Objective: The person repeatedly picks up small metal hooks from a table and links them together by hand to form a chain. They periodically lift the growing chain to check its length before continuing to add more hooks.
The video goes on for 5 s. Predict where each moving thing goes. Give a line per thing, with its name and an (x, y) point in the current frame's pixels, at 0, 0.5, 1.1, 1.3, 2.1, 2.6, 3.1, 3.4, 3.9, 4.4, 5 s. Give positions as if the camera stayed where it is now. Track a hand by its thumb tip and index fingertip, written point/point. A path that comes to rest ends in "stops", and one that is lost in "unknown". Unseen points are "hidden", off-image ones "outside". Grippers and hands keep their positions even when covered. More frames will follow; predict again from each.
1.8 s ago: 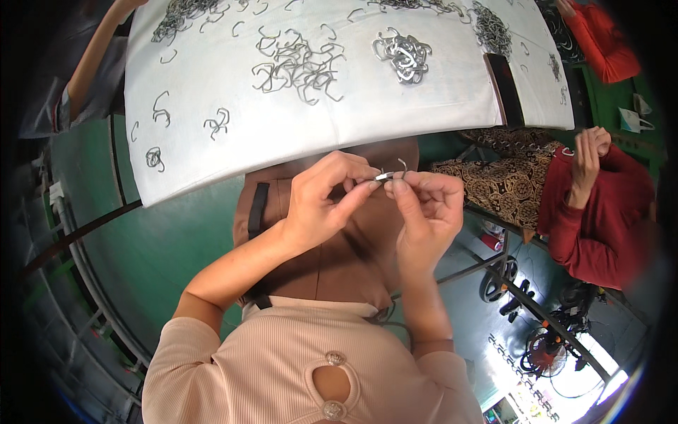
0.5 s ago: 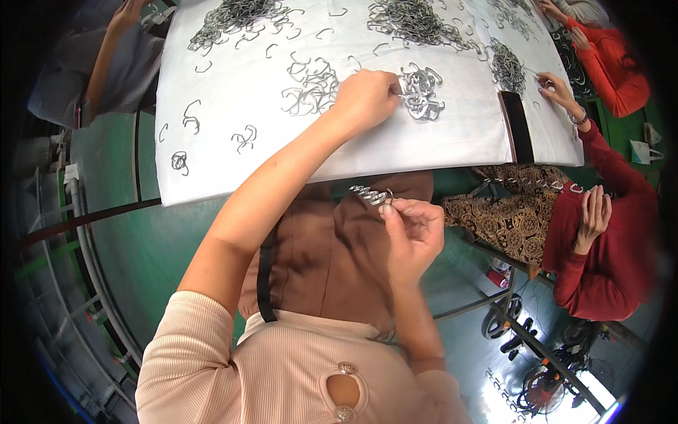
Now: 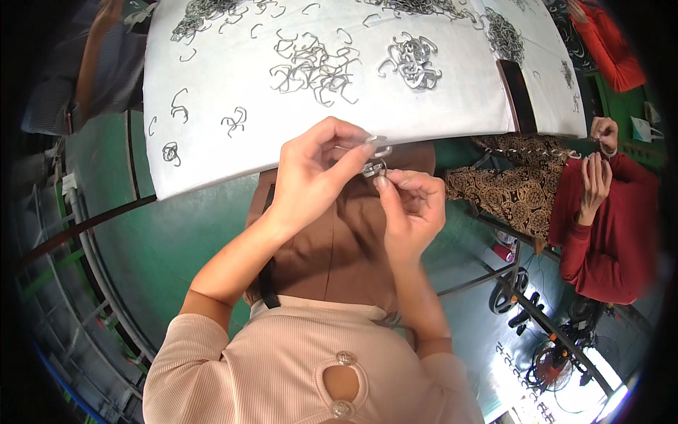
chain of linked metal hooks: (372, 169) (364, 165) (362, 162) (363, 159) (390, 166) (377, 166) (378, 154) (373, 154) (365, 163) (369, 161) (382, 163)
thin dark metal hook: hidden hidden (341, 49) (383, 109) (417, 176) (400, 171) hidden hidden hidden hidden hidden
thin dark metal hook: hidden hidden hidden hidden hidden hidden hidden hidden (315, 43) (359, 42) (400, 158)
left hand: (365, 150)/(366, 142) (353, 174)/(353, 162) (351, 170)/(349, 160) (350, 169)/(350, 158) (380, 77)/(393, 61) (389, 82)/(408, 66) (368, 152)/(360, 141) (358, 161)/(356, 149) (352, 173)/(351, 163) (353, 169)/(356, 159) (371, 170)/(370, 155)
right hand: (381, 183)/(401, 181) (390, 118)/(393, 114) (343, 49)/(348, 45) (387, 109)/(399, 102) (413, 188)/(433, 195) (398, 184)/(416, 188) (379, 173)/(396, 173) (389, 148)/(400, 141) (317, 51)/(326, 50) (361, 38)/(364, 41) (404, 170)/(421, 170)

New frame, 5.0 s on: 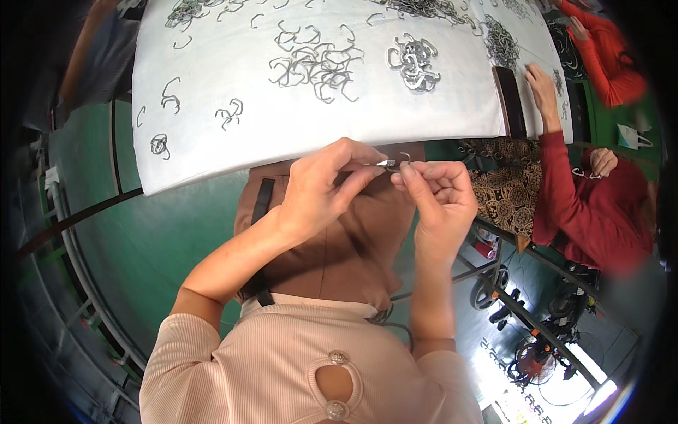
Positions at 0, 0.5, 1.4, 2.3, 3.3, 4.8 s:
chain of linked metal hooks: (385, 163) (393, 158) (384, 163) (367, 166) (369, 169) (386, 169)
thin dark metal hook: (403, 159) (415, 164) hidden hidden hidden hidden
shiny silver hook: hidden hidden (397, 43) (374, 135) hidden hidden
left hand: (372, 170)/(372, 155) (379, 124)/(387, 107) (399, 38)/(396, 39) (366, 140)/(363, 130) (357, 176)/(362, 166) (372, 175)/(375, 163)
right hand: (406, 171)/(422, 171) (414, 178)/(434, 185) (397, 179)/(417, 185) (384, 178)/(400, 183) (370, 272)/(359, 256) (396, 179)/(398, 174)

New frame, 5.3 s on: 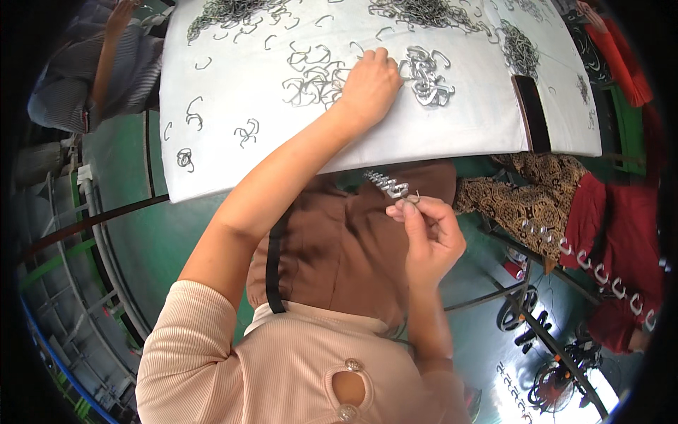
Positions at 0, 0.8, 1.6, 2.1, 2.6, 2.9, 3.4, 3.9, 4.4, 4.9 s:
chain of linked metal hooks: (389, 185) (371, 172) (369, 169) (367, 170) (391, 179) (394, 176) (395, 174) (377, 166) (378, 178) (373, 180)
shiny silver hook: (389, 100) (388, 171) hidden hidden hidden hidden hidden hidden hidden hidden
thin dark metal hook: hidden hidden (281, 46) (379, 122) (405, 180) (415, 183) hidden hidden hidden hidden
shiny silver hook: hidden hidden hidden hidden hidden (404, 69) (403, 102) (383, 164) hidden hidden
left hand: (394, 81)/(387, 70) (375, 179)/(375, 169) (361, 178)/(362, 167) (358, 181)/(361, 169) (374, 183)/(379, 169) (392, 89)/(389, 70) (397, 99)/(393, 91) (374, 169)/(373, 159) (373, 184)/(371, 175) (369, 185)/(364, 176)
right hand: (405, 205)/(408, 201) (380, 188)/(382, 184) (283, 42)/(284, 38) (379, 130)/(384, 124) (397, 188)/(400, 187) (408, 191)/(411, 190) (401, 189)/(402, 188) (381, 181)/(385, 175) (317, 57)/(318, 54) (310, 74)/(313, 70)

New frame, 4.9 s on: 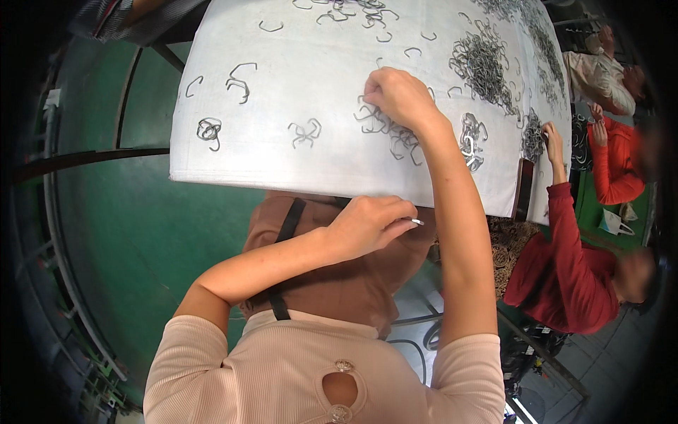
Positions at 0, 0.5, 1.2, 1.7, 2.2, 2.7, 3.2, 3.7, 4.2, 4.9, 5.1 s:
chain of linked metal hooks: (415, 222) (410, 217) (412, 217) (428, 223) (435, 222) (423, 219) (422, 217) (417, 214) (420, 212) (438, 225) (440, 224)
thin dark metal hook: hidden hidden (434, 156) (442, 223) hidden hidden hidden hidden hidden hidden hidden
shiny silver hook: hidden hidden hidden hidden hidden (482, 126) (432, 211) hidden hidden hidden hidden
thin dark metal hook: hidden hidden hidden hidden hidden hidden hidden hidden (434, 139) (452, 229) (453, 233)
left hand: (409, 225)/(409, 216) (405, 221)/(404, 214) (399, 218)/(408, 211) (414, 223)/(418, 217) (469, 131)/(472, 127) (469, 127)/(473, 120) (421, 212)/(423, 205) (406, 217)/(413, 209) (408, 215)/(415, 207) (421, 221)/(430, 213) (440, 164)/(453, 158)
right hand: (374, 93)/(376, 89) (386, 87)/(379, 77) (442, 160)/(442, 149) (437, 233)/(448, 234) (439, 236)/(450, 241) (425, 234)/(436, 238) (418, 224)/(428, 228) (439, 162)/(441, 159) (439, 146)/(439, 140) (445, 236)/(444, 234) (446, 239)/(446, 237)

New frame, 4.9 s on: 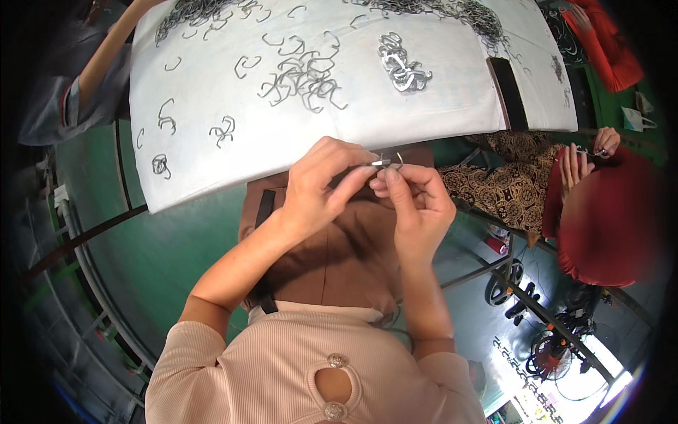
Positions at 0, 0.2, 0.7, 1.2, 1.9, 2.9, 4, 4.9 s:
chain of linked metal hooks: (380, 163) (381, 161) (388, 162) (366, 159) (355, 157) (343, 175) (349, 174) (358, 171)
shiny silver hook: hidden hidden (373, 46) (340, 64) (365, 150) hidden hidden hidden
left hand: (362, 167)/(365, 153) (365, 97)/(376, 85) (367, 46)/(370, 39) (331, 61)/(332, 60) (353, 156)/(353, 139) (331, 183)/(331, 171) (337, 185)/(338, 175) (345, 179)/(348, 171)
right hand: (389, 173)/(390, 171) (396, 176)/(398, 174) (394, 176)/(395, 174) (374, 172)/(377, 171) (356, 170)/(361, 167) (364, 62)/(342, 60) (304, 24)/(299, 13) (280, 18)/(279, 16)

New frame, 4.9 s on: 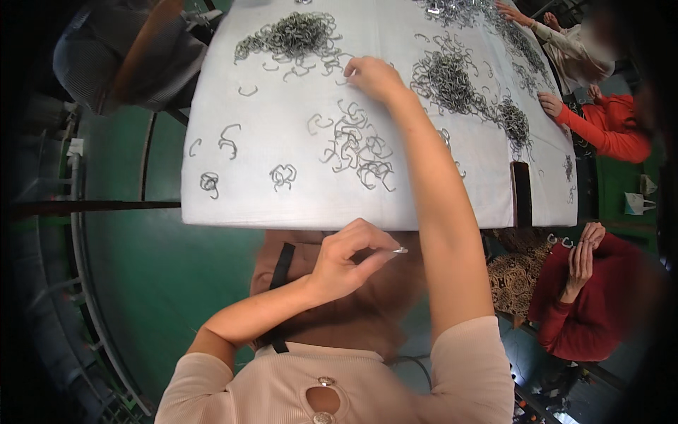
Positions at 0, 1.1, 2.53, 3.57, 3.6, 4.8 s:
chain of linked metal hooks: (398, 250) (407, 249) (413, 249) (391, 262) (391, 262) (435, 258)
left hand: (386, 254)/(391, 249) (398, 242)/(403, 233) (417, 235)/(415, 225) (381, 267)/(384, 257) (380, 266)/(383, 256) (428, 259)/(436, 248)
right hand: (353, 85)/(352, 82) (420, 265)/(434, 271) (417, 256)/(430, 265) (371, 150)/(368, 146) (371, 150)/(368, 147) (456, 268)/(458, 266)

